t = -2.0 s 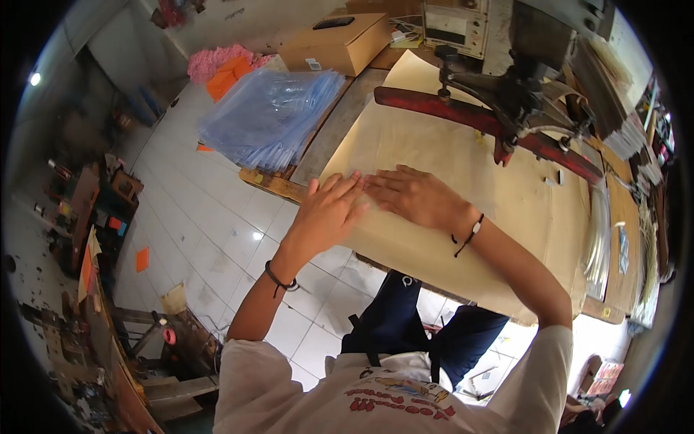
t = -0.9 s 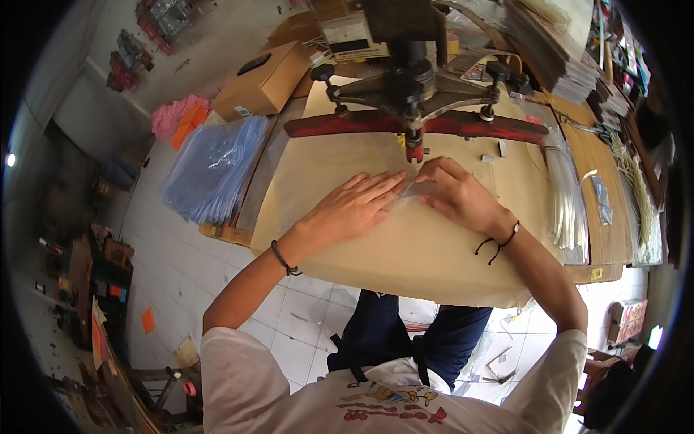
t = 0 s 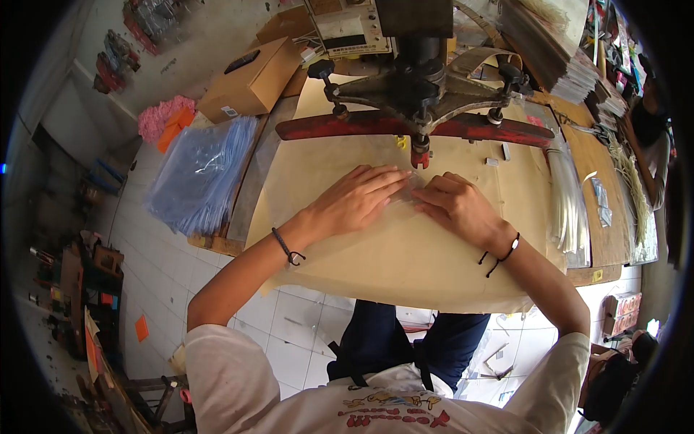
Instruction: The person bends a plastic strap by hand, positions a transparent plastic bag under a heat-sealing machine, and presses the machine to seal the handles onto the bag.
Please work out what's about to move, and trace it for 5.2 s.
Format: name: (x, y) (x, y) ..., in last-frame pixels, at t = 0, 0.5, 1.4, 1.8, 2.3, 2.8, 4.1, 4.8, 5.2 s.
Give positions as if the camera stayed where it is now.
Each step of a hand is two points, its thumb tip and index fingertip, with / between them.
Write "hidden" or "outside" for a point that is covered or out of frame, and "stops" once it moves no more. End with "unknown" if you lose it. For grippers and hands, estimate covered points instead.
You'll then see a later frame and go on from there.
transparent plastic bag: (342, 174) (340, 176) (339, 173) (340, 169) (340, 170) (340, 170) (339, 169) (335, 175) (329, 182)

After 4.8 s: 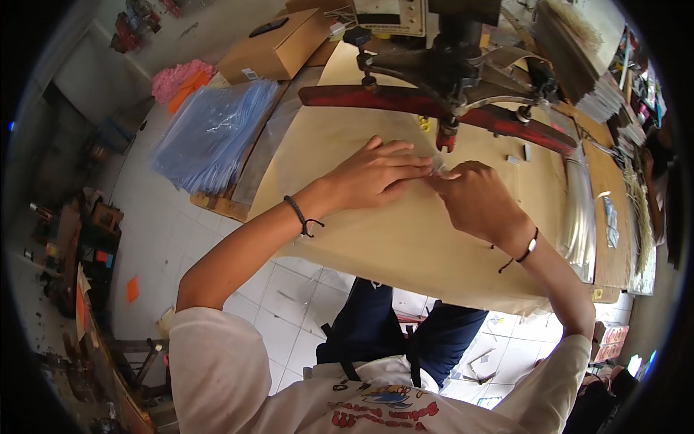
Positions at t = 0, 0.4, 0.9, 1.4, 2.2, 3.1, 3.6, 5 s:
transparent plastic bag: (356, 146) (349, 152) (337, 166) (342, 171) (240, 100) (340, 283) (338, 225) (438, 151)
left hand: (399, 184)/(427, 174) (394, 181)/(423, 168) (305, 263)/(315, 229) (307, 247)/(309, 222) (438, 355)/(438, 290) (382, 357)/(383, 338) (336, 318)/(344, 306) (366, 153)/(369, 144)
right hand: (449, 195)/(437, 180) (444, 194)/(435, 183) (442, 190)/(436, 179) (427, 212)/(427, 173) (473, 256)/(460, 240) (391, 237)/(391, 218) (448, 201)/(440, 189) (510, 159)/(497, 159)

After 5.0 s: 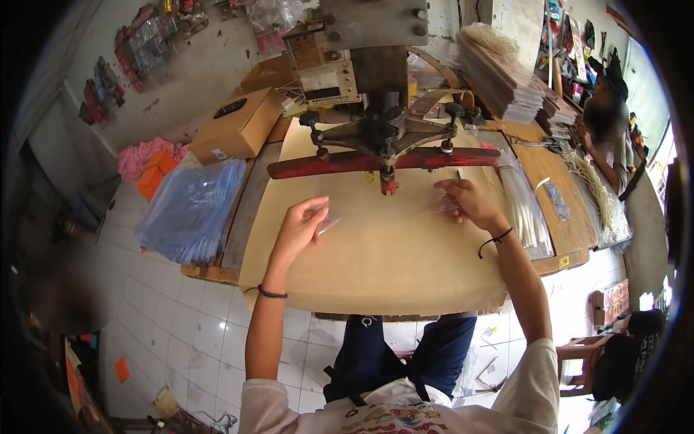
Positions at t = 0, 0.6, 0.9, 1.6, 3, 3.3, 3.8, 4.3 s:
transparent plastic bag: (385, 195) (385, 181) (386, 165) (391, 163) (397, 160) (395, 158) (399, 158) (400, 156)
left hand: (328, 209)/(330, 202) (337, 222)/(341, 204) (334, 198)/(340, 182) (346, 187)/(344, 182) (357, 187)/(360, 174) (365, 193)/(366, 175) stops
right hand: (445, 184)/(436, 188) (441, 205)/(438, 191) (448, 190)/(441, 179) (448, 182)/(443, 173) (448, 184)/(444, 178) (451, 186)/(443, 171) (454, 186)/(445, 165) (440, 197)/(446, 175)

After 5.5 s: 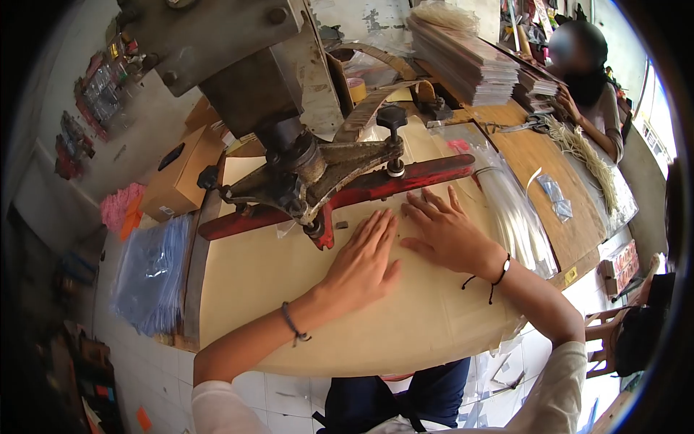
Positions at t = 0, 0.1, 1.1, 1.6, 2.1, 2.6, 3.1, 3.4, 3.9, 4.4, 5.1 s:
transparent plastic bag: (342, 184) (343, 186) (334, 186) (333, 191) (331, 189) (334, 191) (339, 187) (338, 188) (328, 189) (338, 191) (338, 192)
left hand: (396, 262)/(392, 221) (403, 254)/(398, 214) (406, 250)/(388, 210) (389, 252)/(371, 213) (349, 253)/(345, 219) (344, 249)/(340, 215) (345, 250)/(339, 212) (319, 256)/(315, 225) (301, 252)/(301, 225) (299, 254)/(299, 236) (300, 250)/(295, 228)
right hand: (407, 243)/(410, 204) (409, 243)/(411, 202) (416, 231)/(416, 197) (416, 232)/(410, 208) (414, 232)/(407, 210) (413, 233)/(407, 211) (417, 231)/(415, 202) (411, 231)/(412, 209) (406, 231)/(409, 207) (415, 236)/(409, 198) (403, 238)/(413, 209)

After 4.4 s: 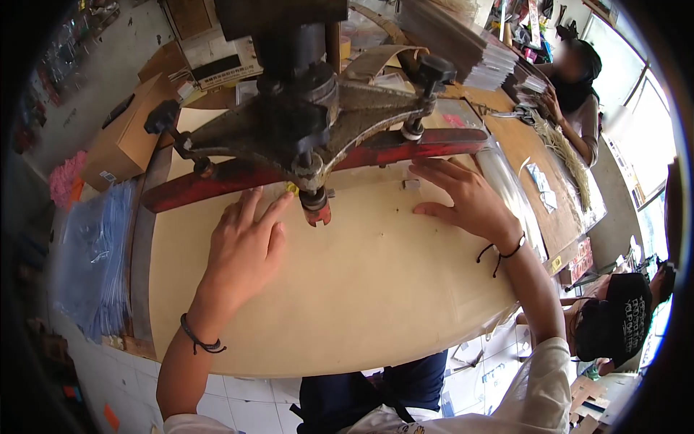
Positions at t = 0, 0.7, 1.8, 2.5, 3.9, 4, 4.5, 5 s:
transparent plastic bag: (331, 150) (331, 151) (329, 150) (326, 147) (320, 159) (322, 161) (327, 160) (322, 156)
right hand: (420, 211)/(415, 167) (406, 213)/(415, 180) (411, 200)/(417, 189) (416, 194)/(415, 185) (418, 193)/(412, 172) (418, 193)/(414, 173) (419, 205)/(427, 169) (421, 208)/(428, 174)

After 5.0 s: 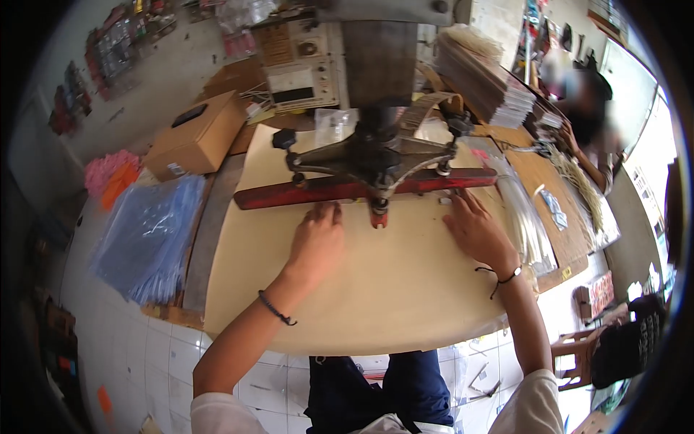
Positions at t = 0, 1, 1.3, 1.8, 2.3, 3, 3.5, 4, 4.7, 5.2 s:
left hand: (329, 232)/(332, 204) (315, 309)/(306, 277) (307, 344)/(302, 319) (309, 341)/(302, 318) (310, 343)/(303, 319) (308, 342)/(301, 318) (309, 343)/(300, 319) (311, 345)/(300, 323) stops
right hand: (450, 219)/(456, 194) (459, 284)/(471, 251) (465, 301)/(471, 277) (465, 309)/(458, 297) (465, 311)/(456, 301) (463, 310)/(457, 301) (463, 312)/(457, 301) stops

